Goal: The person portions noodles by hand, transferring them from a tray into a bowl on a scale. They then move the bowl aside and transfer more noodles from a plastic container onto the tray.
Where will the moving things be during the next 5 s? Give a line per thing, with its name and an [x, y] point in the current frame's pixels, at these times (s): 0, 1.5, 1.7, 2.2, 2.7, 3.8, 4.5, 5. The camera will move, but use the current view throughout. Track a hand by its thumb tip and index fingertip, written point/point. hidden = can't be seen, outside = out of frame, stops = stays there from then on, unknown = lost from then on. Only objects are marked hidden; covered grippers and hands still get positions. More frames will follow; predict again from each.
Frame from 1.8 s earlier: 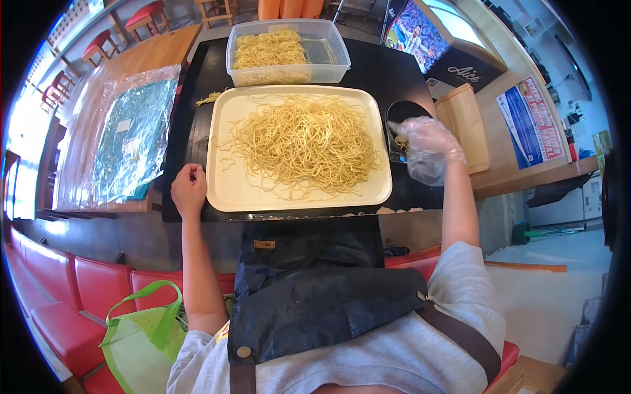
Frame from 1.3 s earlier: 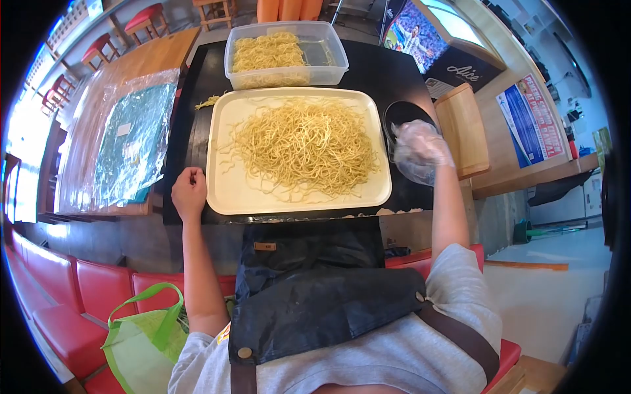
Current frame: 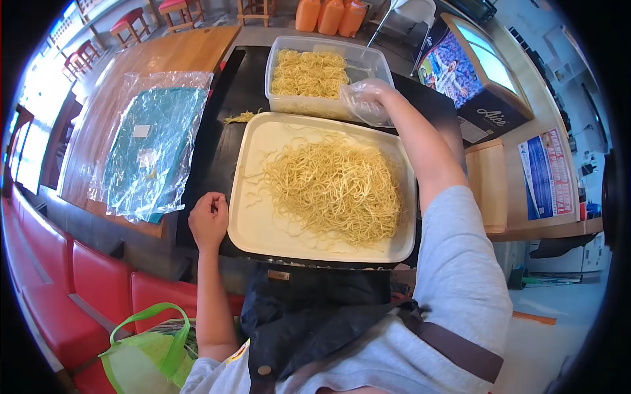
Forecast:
portion of yellow noodles: hidden [356, 199] [417, 184] [492, 176] [453, 153] [446, 206] stops
right hand: [349, 93]/[351, 91] [370, 191]/[367, 181] [433, 145]/[425, 134] unknown

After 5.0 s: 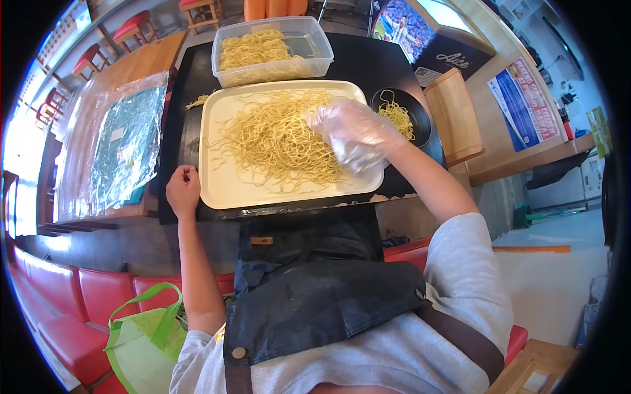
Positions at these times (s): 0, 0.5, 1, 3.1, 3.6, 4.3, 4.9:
small bunch of noodle strands: [314, 123] [353, 41] [387, 60] hidden hidden hidden hidden
right hand: [330, 119]/[328, 124] outside unknown

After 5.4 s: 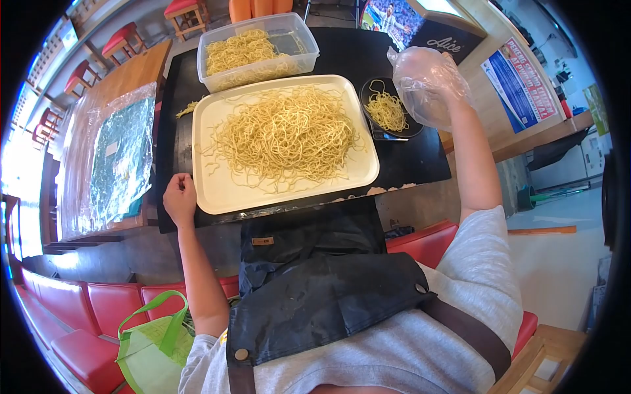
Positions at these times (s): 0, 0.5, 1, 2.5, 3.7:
portion of yellow noodles: [386, 111] [387, 113] [389, 113] [281, 51] [259, 53]
right hand: [402, 63]/[405, 62] [375, 116]/[379, 109] [378, 103]/[382, 100] [271, 41]/[273, 42] [265, 139]/[264, 132]

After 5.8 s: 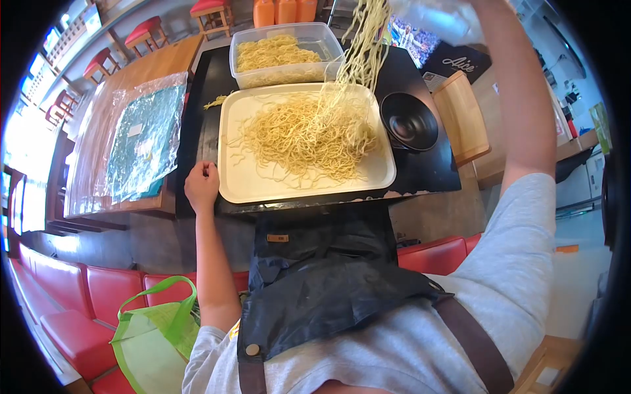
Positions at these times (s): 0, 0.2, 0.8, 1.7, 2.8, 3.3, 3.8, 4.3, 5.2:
small bunch of noodle strands: hidden hidden hidden hidden hidden hidden [471, 56] [326, 79] hidden

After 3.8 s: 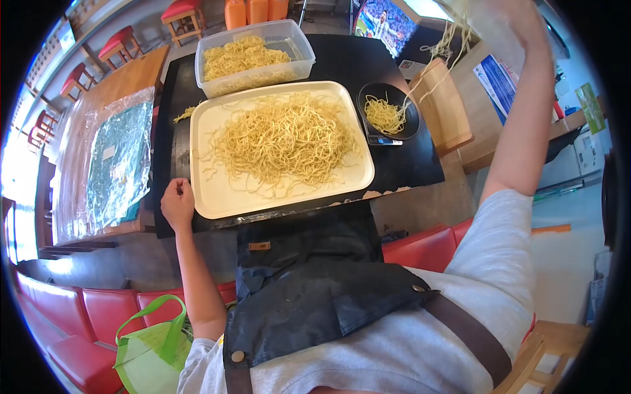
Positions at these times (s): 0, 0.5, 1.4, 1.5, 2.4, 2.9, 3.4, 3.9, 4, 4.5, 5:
portion of yellow noodles: [385, 115] [385, 115] [385, 115] [385, 115] [385, 115] [386, 120] [385, 119] [383, 117] [379, 118] [321, 28] [268, 51]
small bunch of noodle strands: [449, 44] [285, 86] hidden hidden hidden hidden hidden hidden hidden hidden hidden
right hand: outside [314, 60]/[310, 62] [416, 67]/[420, 65] [439, 44]/[434, 46] [371, 45]/[372, 55] [369, 114]/[373, 107] [373, 107]/[374, 101] [371, 102]/[376, 103] [368, 106]/[373, 106] [340, 14]/[333, 15] [269, 49]/[268, 46]

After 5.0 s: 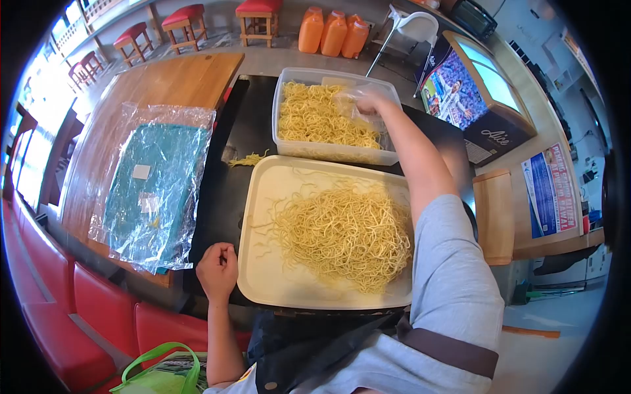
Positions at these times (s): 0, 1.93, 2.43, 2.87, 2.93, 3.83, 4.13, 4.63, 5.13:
small bunch of noodle strands: hidden hidden hidden hidden hidden [506, 243] [482, 168] [463, 244] hidden

